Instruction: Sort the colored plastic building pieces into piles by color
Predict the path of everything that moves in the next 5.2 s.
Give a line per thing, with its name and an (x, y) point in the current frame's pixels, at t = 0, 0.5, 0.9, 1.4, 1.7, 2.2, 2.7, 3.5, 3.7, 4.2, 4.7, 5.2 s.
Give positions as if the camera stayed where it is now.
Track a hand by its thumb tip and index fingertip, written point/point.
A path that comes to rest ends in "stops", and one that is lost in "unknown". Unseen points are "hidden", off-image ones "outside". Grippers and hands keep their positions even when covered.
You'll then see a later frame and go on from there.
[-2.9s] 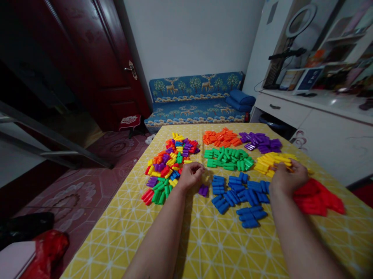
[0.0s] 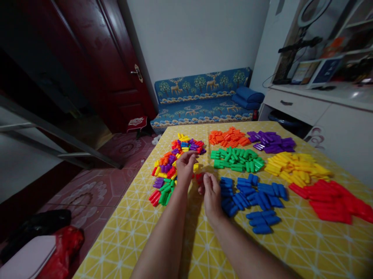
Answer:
red building piece: (199, 177) (188, 174) stops
yellow building piece: (195, 167) (195, 167) (195, 167) (195, 167) (195, 167) (204, 169) (209, 173) (212, 173) (207, 173) (209, 170) (302, 169) (316, 175)
yellow building piece: hidden hidden hidden hidden hidden (193, 168) (197, 171) (196, 172) (197, 171) (197, 169) (203, 170) (209, 170)
left hand: (194, 154)/(196, 152) (179, 163)/(180, 161) (181, 165)/(183, 160) (201, 172)/(202, 165) (201, 171)/(201, 167) (194, 163)/(201, 170) (199, 168)/(198, 172) (198, 168)/(201, 173) (197, 168)/(200, 168) (195, 166)/(201, 170) (204, 169)/(202, 167) (211, 171)/(206, 168)
right hand: (206, 174)/(202, 176) (206, 174)/(200, 176) (206, 174)/(200, 175) (208, 173)/(201, 175) (208, 173)/(201, 175) (211, 173)/(211, 168) (208, 175)/(207, 168) (214, 175)/(216, 169) (211, 177)/(209, 169) (210, 171)/(213, 165) (298, 169)/(299, 167) (283, 165)/(281, 165)

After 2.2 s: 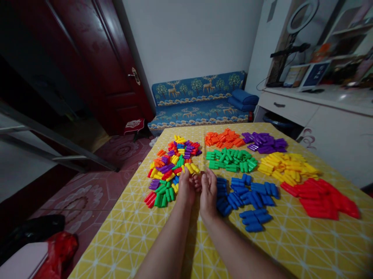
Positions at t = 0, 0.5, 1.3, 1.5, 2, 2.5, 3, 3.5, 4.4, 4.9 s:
yellow building piece: (195, 168) (200, 173) (204, 173) (199, 172) (199, 169) (291, 168) (303, 173) (321, 181) hidden hidden
yellow building piece: (188, 168) (191, 171) (191, 173) (191, 171) (191, 169) (198, 171) (203, 171) (209, 172) hidden hidden
left hand: (188, 163)/(195, 170) (193, 168)/(193, 173) (193, 168)/(196, 173) (191, 168)/(195, 168) (190, 167)/(196, 171) (198, 169)/(197, 167) (205, 172)/(200, 168) (212, 176)/(207, 171) (210, 173)/(209, 172) (210, 173)/(210, 172)
right hand: (205, 173)/(206, 168) (202, 175)/(202, 169) (208, 175)/(210, 170) (205, 177)/(203, 169) (203, 171)/(207, 165) (289, 168)/(289, 166) (274, 165)/(272, 164) (207, 176)/(208, 171) unknown

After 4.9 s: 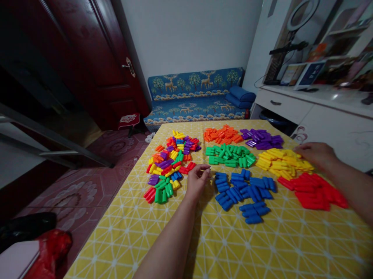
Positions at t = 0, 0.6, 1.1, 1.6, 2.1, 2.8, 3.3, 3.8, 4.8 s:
small yellow building piece: hidden hidden hidden hidden hidden hidden (176, 168) (203, 170) hidden
orange building piece: hidden hidden hidden hidden hidden hidden hidden (198, 182) (196, 166)
left hand: (212, 169)/(211, 168) (206, 168)/(207, 167) (192, 165)/(194, 162) (185, 158)/(188, 154) (189, 158)/(192, 154) (164, 170)/(167, 171) (174, 171)/(174, 172) (202, 173)/(201, 177) (202, 169)/(199, 162)
right hand: (297, 141)/(300, 151) (231, 152)/(228, 150) (201, 173)/(198, 171) (202, 172)/(197, 171) (204, 171)/(197, 172) (203, 172)/(196, 172) (204, 171)/(196, 172) (205, 172)/(204, 167) unknown

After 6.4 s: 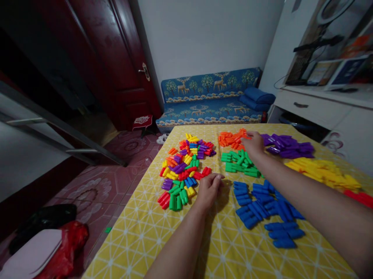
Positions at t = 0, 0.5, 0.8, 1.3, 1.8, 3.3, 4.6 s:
red three-prong building piece: hidden hidden (212, 143) (214, 143) hidden (219, 177) outside
red ribbed building piece: hidden hidden (211, 150) hidden hidden (208, 173) (213, 174)
left hand: (222, 175)/(226, 179) (219, 183)/(221, 180) (218, 179)/(220, 177) (218, 145)/(219, 140) (214, 159)/(214, 151) (213, 172)/(211, 167) (209, 171)/(214, 167)
right hand: (240, 138)/(244, 133) (214, 180)/(215, 175) (219, 180)/(217, 176) (226, 180)/(218, 179) (225, 179)/(216, 179) (220, 181)/(223, 173) (365, 207)/(361, 198)

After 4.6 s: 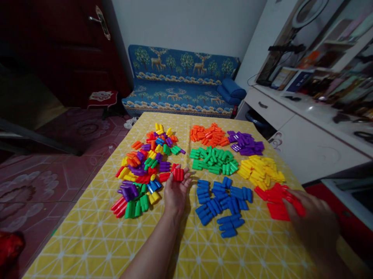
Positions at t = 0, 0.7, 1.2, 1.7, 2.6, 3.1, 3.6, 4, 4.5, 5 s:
red ribbed building piece: (178, 174) (180, 175) (180, 175) (186, 174) (211, 171) hidden hidden hidden hidden hidden
short red building piece: (175, 167) (175, 167) (175, 167) (175, 167) (175, 167) (175, 167) (175, 167) (175, 167) (180, 172) (192, 183)
left hand: (174, 172)/(180, 166) (175, 172)/(180, 166) (176, 172)/(182, 167) (181, 170)/(188, 166) (184, 172)/(194, 171) (183, 172)/(191, 172) (183, 172)/(192, 173) (180, 179)/(183, 167) (179, 179)/(185, 169) (186, 174)/(191, 178)
right hand: (285, 199)/(284, 192) (265, 207)/(262, 198) (224, 199)/(222, 182) (211, 189)/(208, 178) (213, 174)/(211, 165) unknown

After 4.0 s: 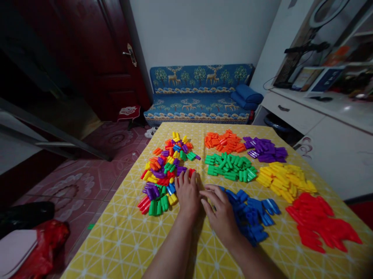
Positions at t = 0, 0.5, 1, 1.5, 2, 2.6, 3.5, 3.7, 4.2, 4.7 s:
red building piece: hidden hidden hidden (208, 193) (197, 186) (204, 189) (290, 209) (287, 209) stops
short red building piece: (192, 172) (196, 177) (208, 186) (228, 193) hidden hidden hidden hidden hidden hidden
left hand: (197, 183)/(199, 171) (195, 184)/(201, 174) (203, 178)/(207, 182) (209, 180)/(212, 182) (184, 172)/(196, 167) (181, 171)/(201, 164) (187, 170)/(195, 166) (201, 179)/(202, 177) (187, 177)/(188, 168) (192, 175)/(193, 172)
right hand: (206, 199)/(200, 194) (207, 204)/(198, 199) (213, 198)/(211, 184) (227, 195)/(228, 185) (293, 203)/(298, 200) (204, 191)/(196, 181) (293, 205)/(291, 202) (279, 198)/(276, 195) (200, 207)/(192, 207) (204, 208)/(195, 203)

